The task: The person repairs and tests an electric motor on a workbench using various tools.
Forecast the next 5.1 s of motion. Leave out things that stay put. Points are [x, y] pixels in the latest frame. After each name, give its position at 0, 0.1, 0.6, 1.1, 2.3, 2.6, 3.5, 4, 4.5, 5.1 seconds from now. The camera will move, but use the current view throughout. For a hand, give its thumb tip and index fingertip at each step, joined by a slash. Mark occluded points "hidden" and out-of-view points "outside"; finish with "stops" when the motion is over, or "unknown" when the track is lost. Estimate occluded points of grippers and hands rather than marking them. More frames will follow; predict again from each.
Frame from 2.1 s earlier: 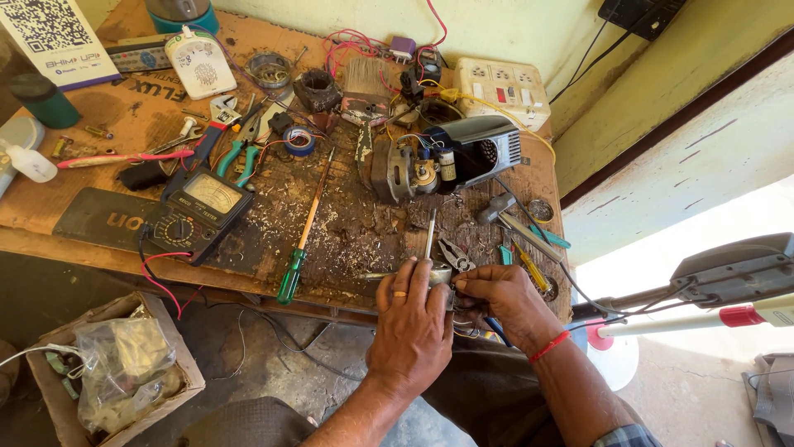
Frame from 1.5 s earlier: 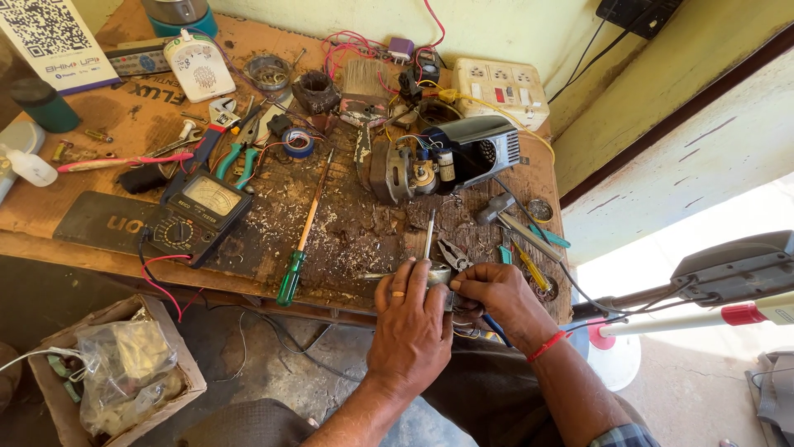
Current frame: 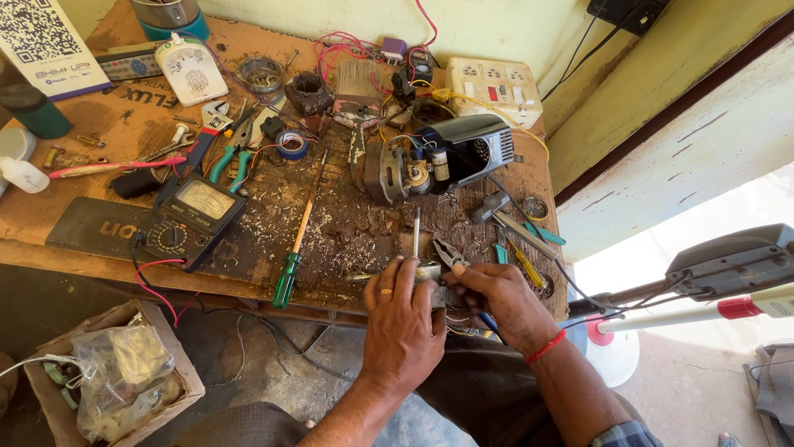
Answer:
small metal motor with shaft: [422, 284] [420, 283] [414, 282] [415, 281] [397, 284] stops
long green-handled screwdriver: [301, 233] [301, 233] [301, 233] [301, 233] [301, 233] [304, 236] [340, 270] [455, 343] [379, 368] [426, 366]
left hand: [441, 314]/[427, 281] [439, 312]/[425, 280] [436, 307]/[418, 275] [437, 307]/[420, 275] [386, 276]/[368, 255] [294, 279]/[272, 264] [407, 372]/[410, 386] outside/[421, 420] [329, 277]/[364, 283] [443, 387]/[441, 357]
right hand: [458, 270]/[450, 284] [463, 265]/[455, 285] [456, 268]/[442, 281] [468, 254]/[451, 269] [472, 271]/[464, 259] [494, 293]/[484, 279] [461, 405]/[449, 369] [463, 395]/[445, 373] [425, 419]/[392, 443] [539, 431]/[537, 371]

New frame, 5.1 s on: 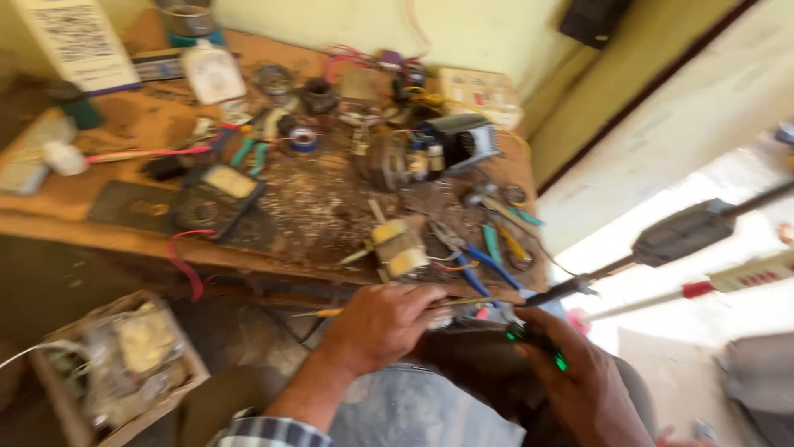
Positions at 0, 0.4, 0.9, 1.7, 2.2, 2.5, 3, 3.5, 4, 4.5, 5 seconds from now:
small metal motor with shaft: [398, 248] [398, 248] [398, 248] [398, 248] [410, 244] [409, 243] [406, 236] stops
long green-handled screwdriver: [428, 308] [427, 322] [413, 318] [431, 353] [483, 339] [479, 342] [461, 347] [459, 360] [502, 323] [493, 331] [492, 331]
left hand: [443, 313]/[441, 293] [439, 334]/[440, 310] [430, 331]/[437, 309] [461, 380]/[447, 379] [430, 271]/[409, 203] [423, 273]/[409, 215] [423, 260]/[404, 211] [426, 260]/[406, 212] [432, 256]/[404, 211] stops
right hand: [520, 355]/[518, 310] [516, 338]/[509, 312] [504, 353]/[493, 330] [481, 397]/[477, 389] [513, 384]/[507, 379] [508, 389]/[503, 381] [494, 395]/[494, 389] [489, 415]/[484, 404] [546, 384]/[557, 360] [543, 390]/[544, 371] [550, 382]/[543, 372]

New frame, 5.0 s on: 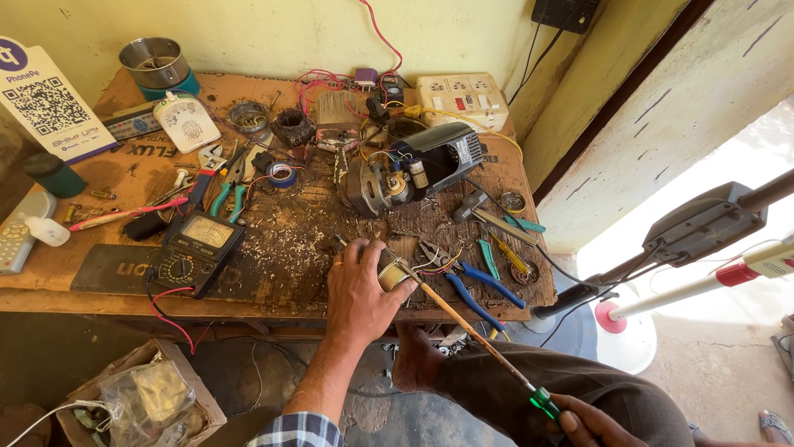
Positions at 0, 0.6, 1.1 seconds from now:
long green-handled screwdriver: [499, 356] [509, 354] [514, 352]
right hand: [567, 410]/[560, 398] [583, 395]/[579, 388] [583, 400]/[586, 379]

